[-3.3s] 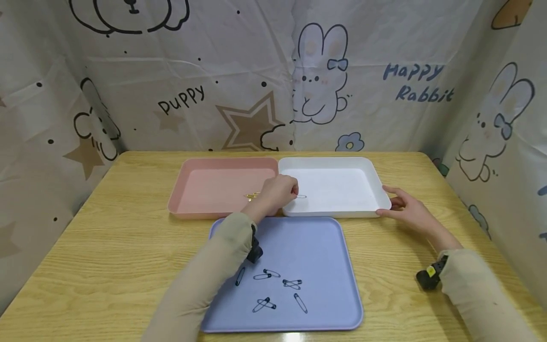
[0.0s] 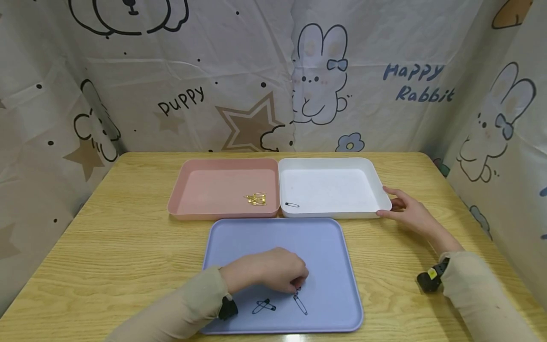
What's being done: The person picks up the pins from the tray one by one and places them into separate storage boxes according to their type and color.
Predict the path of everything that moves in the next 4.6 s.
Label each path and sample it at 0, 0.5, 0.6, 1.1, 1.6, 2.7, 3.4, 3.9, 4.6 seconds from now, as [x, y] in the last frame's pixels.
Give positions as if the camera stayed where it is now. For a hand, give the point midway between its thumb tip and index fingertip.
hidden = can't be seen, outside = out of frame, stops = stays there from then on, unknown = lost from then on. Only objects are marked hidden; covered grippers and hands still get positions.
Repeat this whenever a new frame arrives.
black safety pin: hidden hidden hidden [299, 261] [304, 235] [308, 199] stops
left hand: [293, 284] [297, 276] [297, 274] [299, 258] [304, 234] [308, 198] [307, 197] [305, 197] [301, 207]

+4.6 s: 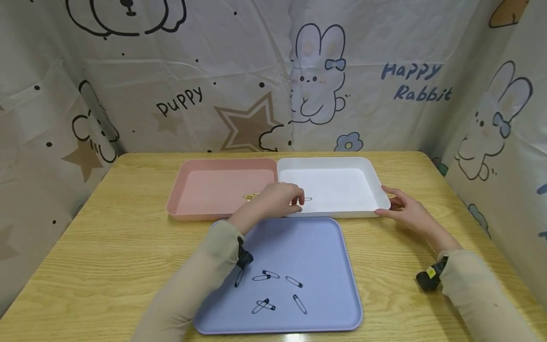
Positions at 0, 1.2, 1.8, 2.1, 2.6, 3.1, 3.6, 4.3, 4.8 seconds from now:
black safety pin: [294, 282] [294, 282] [295, 286] [295, 287] [300, 283] [305, 264] [306, 233] [310, 207] [306, 201]
left hand: [300, 207] [292, 274] [290, 282] [290, 283] [294, 276] [300, 259] [303, 231] [306, 204] [304, 197]

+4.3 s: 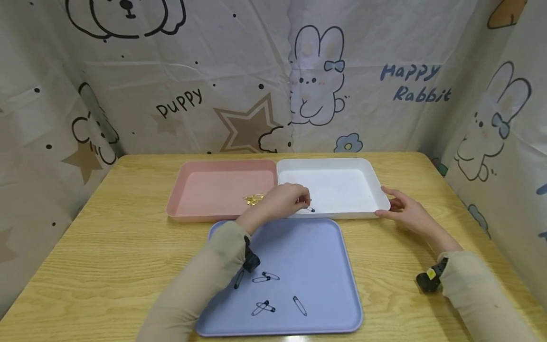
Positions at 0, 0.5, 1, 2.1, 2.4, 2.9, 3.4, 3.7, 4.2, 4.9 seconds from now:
left hand: [306, 205] [304, 198] [301, 199] [289, 204] [283, 220] [278, 250] [274, 268] [273, 271] [275, 268] [278, 265]

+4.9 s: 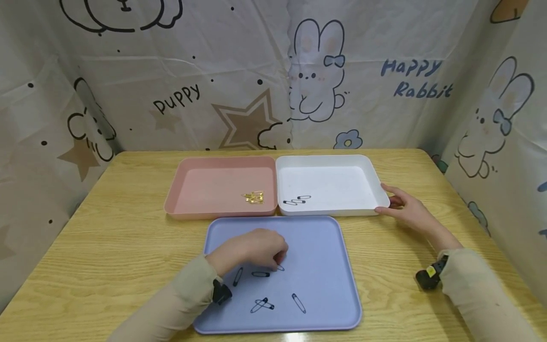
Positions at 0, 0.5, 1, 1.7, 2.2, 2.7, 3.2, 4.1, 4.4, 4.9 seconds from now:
black safety pin: [278, 266] [289, 250] [305, 223] [309, 200] [301, 199] [299, 199] stops
left hand: [277, 262] [286, 248] [301, 222] [308, 200] [303, 196] [302, 195] [299, 195] [296, 242] [299, 262] [300, 295]

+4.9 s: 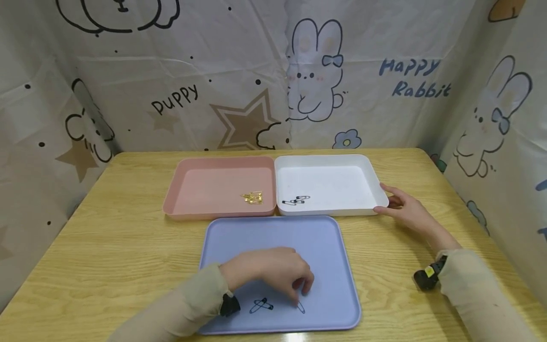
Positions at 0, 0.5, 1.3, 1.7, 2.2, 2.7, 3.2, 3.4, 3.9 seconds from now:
black safety pin: [299, 305] [300, 304] [310, 283] [318, 254] [323, 215] [313, 193] [313, 192] [311, 194] [308, 195]
left hand: [299, 295] [297, 299] [305, 279] [314, 251] [317, 214] [311, 193] [311, 191] stops

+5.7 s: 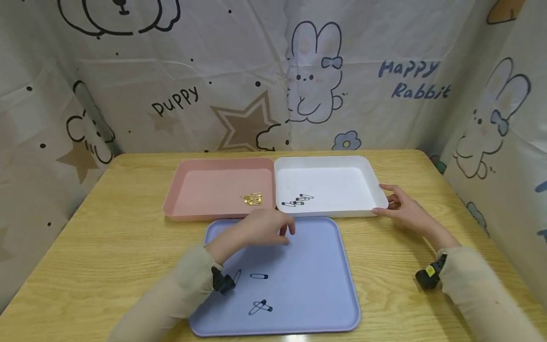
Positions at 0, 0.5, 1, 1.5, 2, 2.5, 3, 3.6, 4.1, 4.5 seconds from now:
black safety pin: [259, 276] [259, 276] [263, 276] [265, 277] [276, 263] [289, 246] [301, 224] [309, 201] stops
left hand: [290, 238] [269, 265] [264, 276] [264, 275] [274, 262] [288, 245] [301, 223] [310, 202] stops

